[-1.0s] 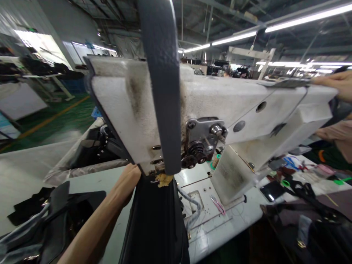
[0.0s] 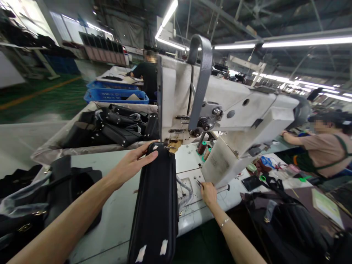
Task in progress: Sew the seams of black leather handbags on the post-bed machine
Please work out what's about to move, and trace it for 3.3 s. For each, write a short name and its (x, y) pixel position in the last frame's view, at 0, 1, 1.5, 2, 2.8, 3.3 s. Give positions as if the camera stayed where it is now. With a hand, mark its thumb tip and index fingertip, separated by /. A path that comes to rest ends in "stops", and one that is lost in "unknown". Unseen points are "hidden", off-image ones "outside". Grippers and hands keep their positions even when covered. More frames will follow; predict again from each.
black leather handbag: (156, 204) (161, 199) (162, 193) (161, 195) (163, 194) (155, 204)
pink thread snips: (202, 186) (182, 165) (192, 172) (184, 186) (180, 175) (177, 255)
left hand: (157, 151)/(159, 142) (170, 182)/(173, 169) (171, 180)/(175, 176) (178, 185)/(175, 188) (158, 186)/(150, 190) (162, 233)/(172, 209)
right hand: (199, 183)/(200, 182) (180, 167)/(176, 158) (174, 164)/(182, 136) (169, 172)/(174, 148) (172, 178)/(175, 176) (169, 244)/outside

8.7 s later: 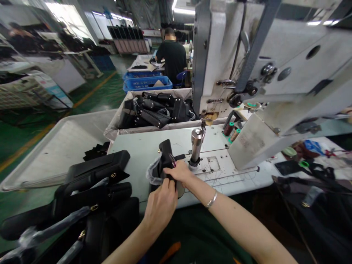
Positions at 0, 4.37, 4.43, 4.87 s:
black leather handbag: (168, 172) hidden (195, 171) (184, 176)
pink thread snips: (173, 162) (242, 199) (246, 189) (216, 135)
right hand: (165, 170)/(168, 172) (230, 182)/(226, 203) (235, 177)/(230, 193) (205, 132)/(202, 128)

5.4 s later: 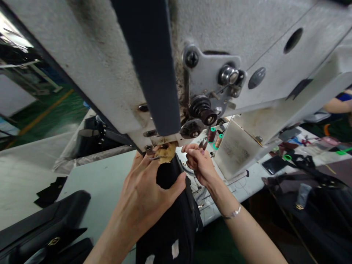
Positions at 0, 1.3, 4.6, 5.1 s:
black leather handbag: (168, 216) (169, 211) (169, 179) (167, 170)
pink thread snips: hidden (204, 158) hidden (180, 198)
left hand: (181, 171)/(171, 157) (181, 170)/(173, 154) (181, 175)/(168, 155) (178, 164)/(170, 154)

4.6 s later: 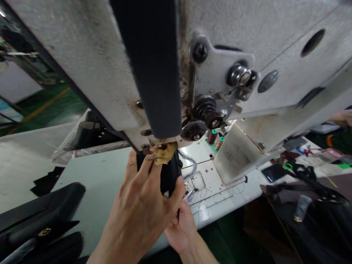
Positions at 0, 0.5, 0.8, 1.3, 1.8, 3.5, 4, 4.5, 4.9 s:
black leather handbag: (165, 180) (164, 170) (165, 165) (159, 167) (160, 169) (147, 172) (142, 164) (123, 165) (92, 183)
pink thread snips: hidden (175, 200) (174, 194) hidden hidden (181, 168) (181, 165) (182, 160) (191, 193)
left hand: (178, 177)/(166, 155) (176, 164)/(168, 154) (166, 166)/(170, 163) (153, 199)/(164, 174) (144, 199)/(165, 176) (139, 161)/(147, 145) unknown
right hand: (176, 191)/(173, 202) (175, 183)/(177, 198) (176, 178)/(176, 188) (180, 176)/(181, 188) (181, 175)/(182, 187) (149, 163)/(176, 169) (152, 166)/(176, 168) (157, 164)/(175, 163) (172, 180)/(172, 168)

